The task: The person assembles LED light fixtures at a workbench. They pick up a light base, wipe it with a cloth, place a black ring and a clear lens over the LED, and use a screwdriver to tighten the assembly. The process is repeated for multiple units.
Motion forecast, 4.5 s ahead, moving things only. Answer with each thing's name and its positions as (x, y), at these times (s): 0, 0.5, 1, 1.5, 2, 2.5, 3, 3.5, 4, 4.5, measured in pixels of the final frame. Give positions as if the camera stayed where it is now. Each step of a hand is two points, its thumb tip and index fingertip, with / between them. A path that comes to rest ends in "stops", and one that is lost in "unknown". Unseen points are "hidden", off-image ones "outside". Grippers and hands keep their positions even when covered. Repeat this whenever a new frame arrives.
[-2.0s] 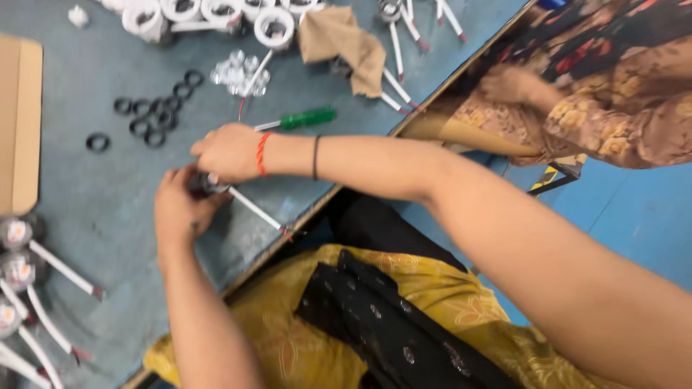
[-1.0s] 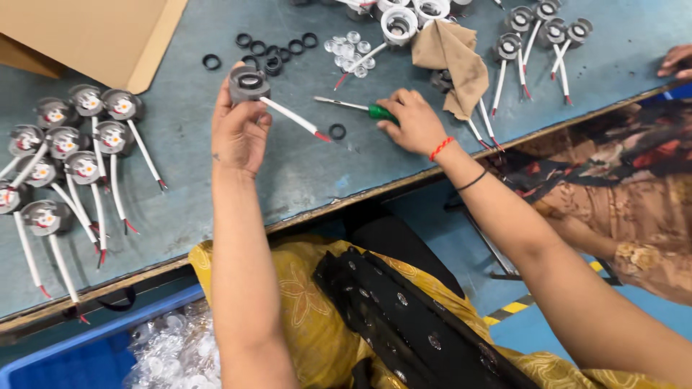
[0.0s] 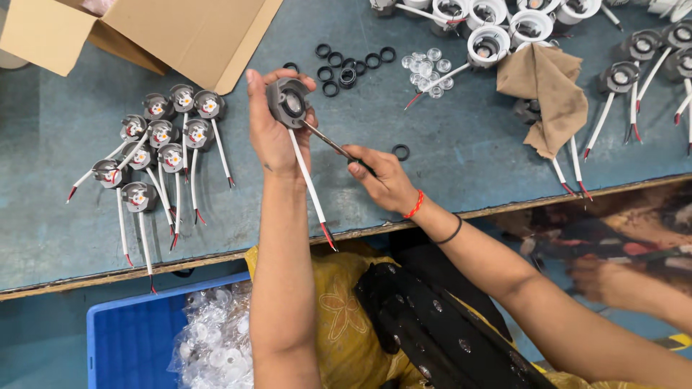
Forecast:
gray LED light base with white cable: (289, 102) (294, 105) (303, 104) (303, 107) (295, 103) (298, 109) (349, 122) (357, 148) (348, 131) (363, 155)
green-handled screwdriver: (353, 158) (357, 159) (349, 156) (347, 156) (340, 138) (443, 128) (452, 124) stops
left hand: (245, 76)/(290, 77) (256, 75)/(298, 81) (262, 79)/(303, 75) (262, 80)/(303, 79) (251, 92)/(300, 84) (251, 89)/(300, 84) (329, 101)/(353, 108) (352, 129)/(364, 130) (345, 119)/(355, 110) (375, 168)/(370, 140)
right hand: (351, 167)/(344, 149) (353, 165)/(345, 147) (347, 160)/(335, 148) (345, 160)/(334, 150) (345, 150)/(331, 136) (434, 134)/(436, 121) (356, 137)/(354, 127) (361, 145)/(365, 146) (349, 134)/(350, 130) (370, 159)/(375, 152)

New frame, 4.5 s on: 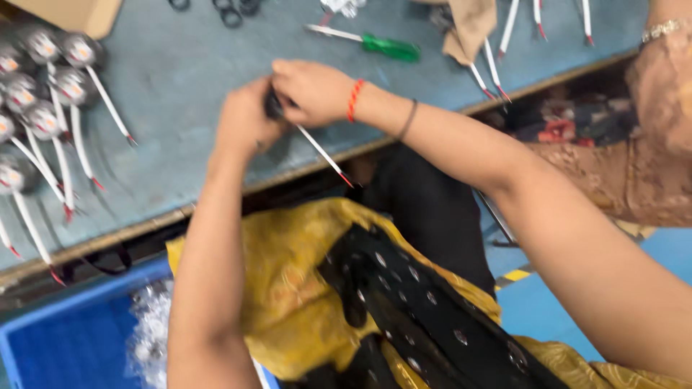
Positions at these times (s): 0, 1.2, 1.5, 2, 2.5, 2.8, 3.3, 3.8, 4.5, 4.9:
gray LED light base with white cable: (275, 105) (303, 108) (301, 106) (305, 104) (307, 106) (308, 105) (308, 107) (306, 105) stops
left hand: (293, 119)/(279, 85) (310, 130)/(287, 81) (312, 128)/(288, 82) (316, 128)/(291, 81) (317, 130)/(292, 87) (315, 129)/(290, 89) (318, 130)/(290, 91) (317, 129)/(290, 90) stops
right hand: (284, 109)/(289, 99) (308, 116)/(305, 97) (305, 115)/(302, 92) (308, 109)/(306, 87) (314, 112)/(308, 93) (310, 107)/(310, 92) (315, 107)/(301, 95) (312, 109)/(306, 93) (301, 108)/(306, 91) (311, 106)/(305, 95)

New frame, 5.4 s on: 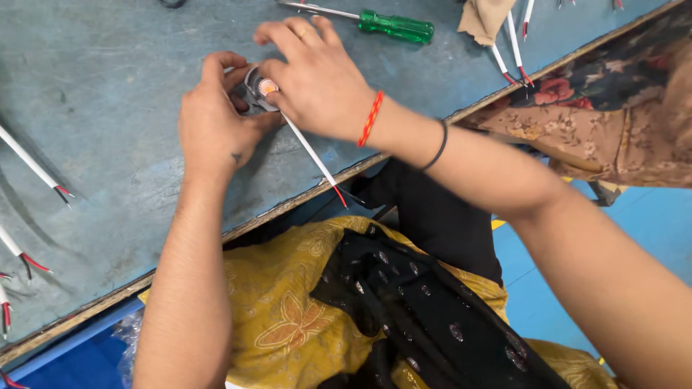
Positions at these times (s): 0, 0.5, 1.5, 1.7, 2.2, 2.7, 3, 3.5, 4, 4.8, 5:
gray LED light base with white cable: (263, 89) (261, 84) (190, 57) (205, 84) (200, 76) (201, 73) (184, 69) (148, 85) (166, 98) (186, 108) (179, 105)
green-handled screwdriver: (368, 21) (368, 21) (355, 77) (324, 131) (318, 139) (318, 136) (308, 138) (300, 119) (296, 140) (289, 146) (284, 143)
left hand: (282, 113)/(238, 67) (276, 114)/(235, 60) (137, 39)/(180, 35) (138, 60)/(190, 50) (135, 57)/(182, 36) (138, 58)/(179, 33) (145, 84)/(164, 34) (51, 97)/(118, 37) (66, 99)/(143, 57) (104, 99)/(166, 57) (102, 103)/(161, 61)
right hand: (271, 95)/(271, 75) (273, 103)/(273, 78) (333, 101)/(317, 81) (313, 139)/(301, 110) (318, 141)/(300, 127) (314, 139)/(297, 123) (306, 140)/(285, 130) (296, 121)/(270, 117) (294, 140)/(282, 128) (286, 145)/(272, 139) (284, 144)/(272, 138)

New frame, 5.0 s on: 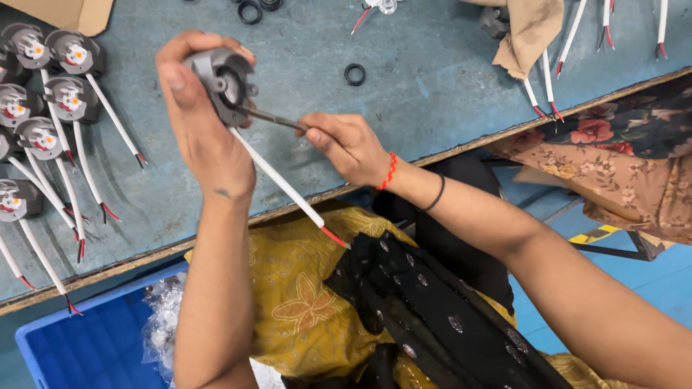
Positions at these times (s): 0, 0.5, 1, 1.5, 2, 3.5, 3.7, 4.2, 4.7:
gray LED light base with white cable: (222, 85) (211, 75) (213, 71) (221, 70) (216, 81) (245, 79) (244, 78) (241, 80) (235, 75)
green-handled screwdriver: (305, 129) (312, 122) (303, 132) (297, 131) (291, 135) (381, 85) stops
left hand: (166, 76)/(216, 52) (142, 71)/(205, 46) (152, 73)/(197, 47) (172, 95)/(195, 50) (171, 110)/(193, 61) (201, 60)/(226, 45) (217, 62)/(226, 47) (216, 62)/(222, 47) (210, 62)/(225, 49)
right hand: (310, 133)/(302, 127) (316, 129)/(307, 122) (305, 139)/(296, 135) (305, 140)/(294, 134) (300, 138)/(289, 132) (341, 117)/(341, 94) (344, 119)/(337, 100) (343, 115)/(341, 99) (335, 126)/(334, 110)

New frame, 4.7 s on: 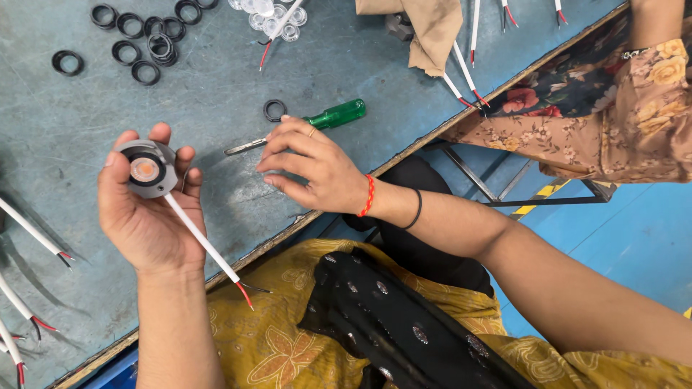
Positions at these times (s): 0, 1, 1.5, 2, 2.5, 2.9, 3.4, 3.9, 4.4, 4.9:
gray LED light base with white cable: (145, 169) (243, 167) (254, 169) (238, 165) (280, 135) (384, 51) (373, 44) stops
tan cloth: (423, 26) (423, 26) (423, 26) (423, 26) (423, 26) (423, 26) (482, 24) (554, 21) (304, 188) (301, 207)
left hand: (115, 161)/(131, 139) (214, 152)/(231, 139) (211, 152)/(245, 148) (208, 151)/(228, 144) (228, 169)/(245, 121) (181, 142)/(179, 104) (185, 140)/(173, 110) (167, 138)/(155, 113) (139, 143)/(113, 125) (16, 246)/outside
right hand: (270, 183)/(263, 171) (263, 176)/(249, 159) (258, 187)/(248, 160) (250, 181)/(237, 157) (288, 175)/(277, 112) (371, 74)/(377, 18) unknown

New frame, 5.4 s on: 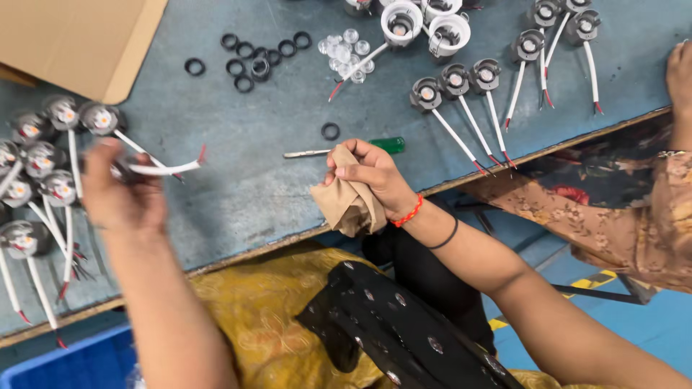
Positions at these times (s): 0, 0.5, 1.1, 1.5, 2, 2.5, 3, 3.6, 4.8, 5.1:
tan cloth: (348, 198) (352, 170) (286, 152) (281, 184) (292, 187) (552, 131) (554, 105) (256, 176) hidden hidden
gray LED light base with white cable: (124, 168) (251, 158) (282, 164) (274, 164) (280, 161) (218, 151) (217, 153) hidden (229, 161) (216, 168)
left hand: (109, 138)/(104, 145) (273, 151)/(248, 129) (253, 141)/(282, 135) (240, 146)/(274, 149) (257, 134)/(282, 140) (222, 134)/(212, 131) (209, 147)/(193, 142) (241, 155)/(209, 119) (133, 97)/(92, 69) (240, 176)/(223, 148)
right hand: (338, 171)/(335, 158) (363, 153)/(354, 125) (321, 156)/(303, 141) (301, 179)/(271, 174) (304, 171)/(292, 163) (587, 122)/(582, 105) (561, 130)/(587, 100) (337, 185)/(321, 159) (355, 174)/(349, 159) (370, 158)/(369, 137)

